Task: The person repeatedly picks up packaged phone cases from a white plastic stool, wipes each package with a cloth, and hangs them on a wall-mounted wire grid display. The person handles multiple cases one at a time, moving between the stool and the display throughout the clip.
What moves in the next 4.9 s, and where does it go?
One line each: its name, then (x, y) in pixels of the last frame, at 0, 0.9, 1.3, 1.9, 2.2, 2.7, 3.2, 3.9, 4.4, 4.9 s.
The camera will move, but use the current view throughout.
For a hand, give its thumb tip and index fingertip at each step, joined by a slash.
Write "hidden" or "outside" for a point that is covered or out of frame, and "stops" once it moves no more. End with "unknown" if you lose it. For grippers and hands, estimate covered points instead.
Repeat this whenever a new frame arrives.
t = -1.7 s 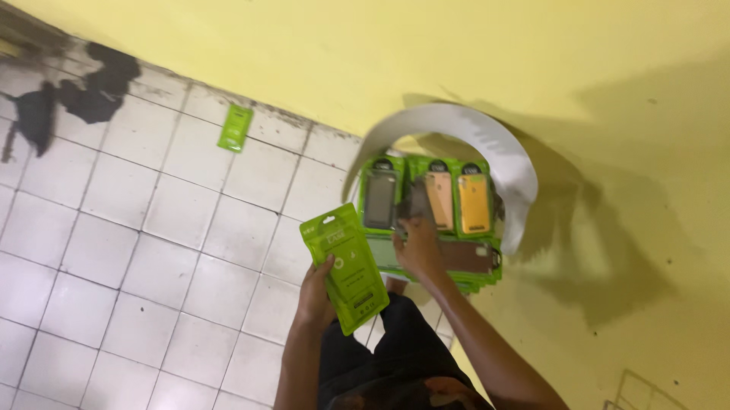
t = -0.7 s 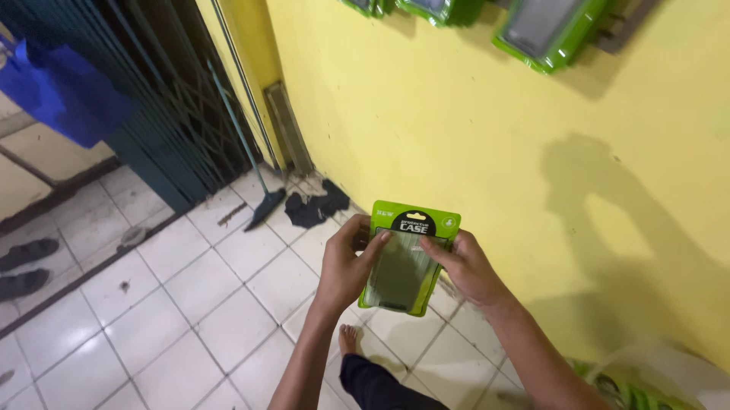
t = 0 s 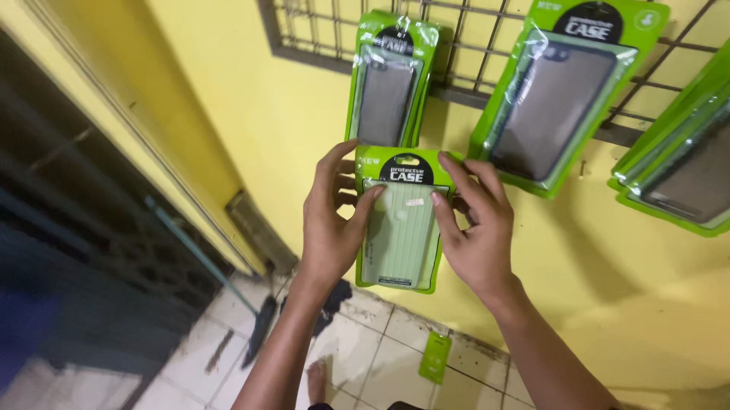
mint phone case in green package: (401, 220) (309, 108) (334, 95) (376, 68) (363, 70) hidden hidden hidden hidden hidden
left hand: (380, 191)/(355, 145) (275, 70)/(265, 30) (303, 46)/(301, 11) (335, 46)/(325, 20) (346, 153)/(348, 149) (444, 298)/(455, 299) outside outside outside outside
right hand: (434, 197)/(442, 157) (316, 75)/(318, 33) (343, 60)/(353, 20) (375, 64)/(389, 16) (350, 171)/(369, 141) (516, 400)/(527, 391) outside outside outside outside

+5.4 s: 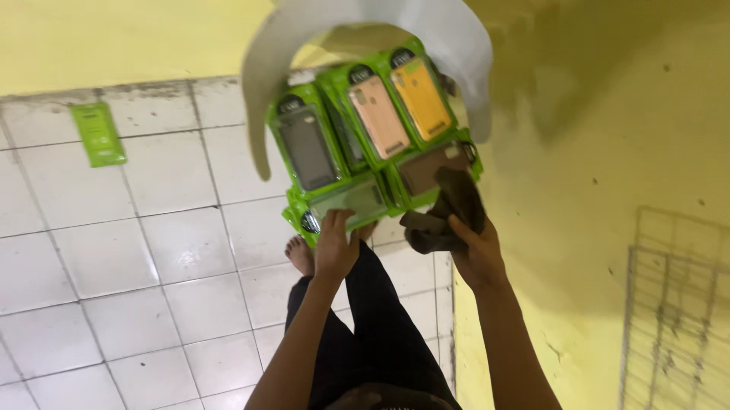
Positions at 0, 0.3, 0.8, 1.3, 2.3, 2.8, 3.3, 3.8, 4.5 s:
maroon phone case in green package: (433, 167) (433, 167) (433, 167) (425, 199) (173, 391) outside (88, 407) (69, 382) (189, 328)
dark brown cloth: (445, 214) (503, 244) (518, 252) (547, 259) outside outside outside outside outside
left hand: (359, 228)/(353, 210) (421, 211)/(426, 181) (410, 211)/(430, 166) (406, 241)/(406, 199) outside/(170, 408) outside outside/(14, 401) outside outside/(161, 344)
right hand: (455, 219)/(452, 198) (532, 245)/(520, 223) (543, 254)/(528, 233) (557, 274)/(545, 244) outside outside outside outside/(379, 388) outside

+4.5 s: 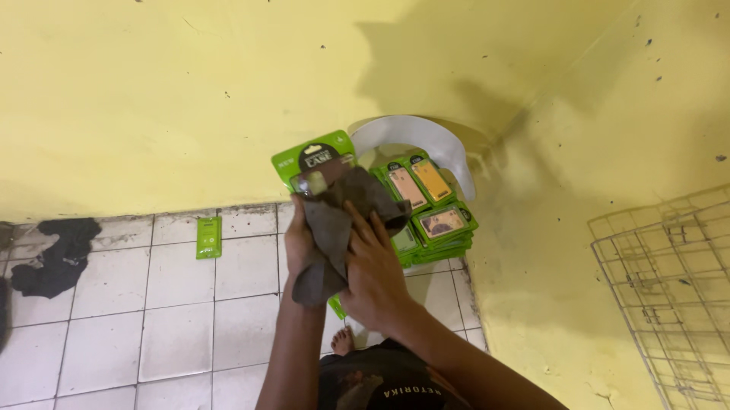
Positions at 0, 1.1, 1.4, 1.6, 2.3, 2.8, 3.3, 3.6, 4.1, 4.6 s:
maroon phone case in green package: (328, 199) (356, 221) (395, 227) (398, 233) (360, 263) (205, 332) (22, 368) outside outside outside
dark brown cloth: (340, 230) (389, 245) (432, 200) (427, 186) (401, 203) stops
left hand: (295, 200)/(327, 185) (338, 210)/(358, 201) (368, 210)/(382, 211) (373, 219)/(385, 220) (327, 257)/(345, 247) (161, 340)/(187, 319) outside outside outside outside
right hand: (340, 281)/(329, 228) (404, 285)/(403, 241) (433, 209)/(431, 204) (421, 193)/(427, 200) (381, 220)/(371, 233) (193, 294)/(189, 295) (8, 327)/outside outside outside outside

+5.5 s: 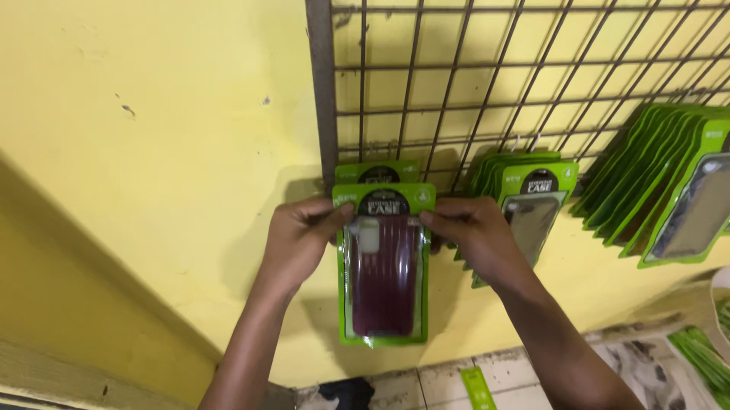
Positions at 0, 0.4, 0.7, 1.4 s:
maroon phone case in green package: (383, 265) (380, 238) (388, 216) hidden
left hand: (349, 207)/(354, 221) (354, 194)/(342, 215) (341, 224)/(344, 238) (557, 379)/(567, 385)
right hand: (423, 217)/(419, 226) (410, 197)/(409, 204) (432, 252)/(447, 220) (708, 408)/(683, 402)

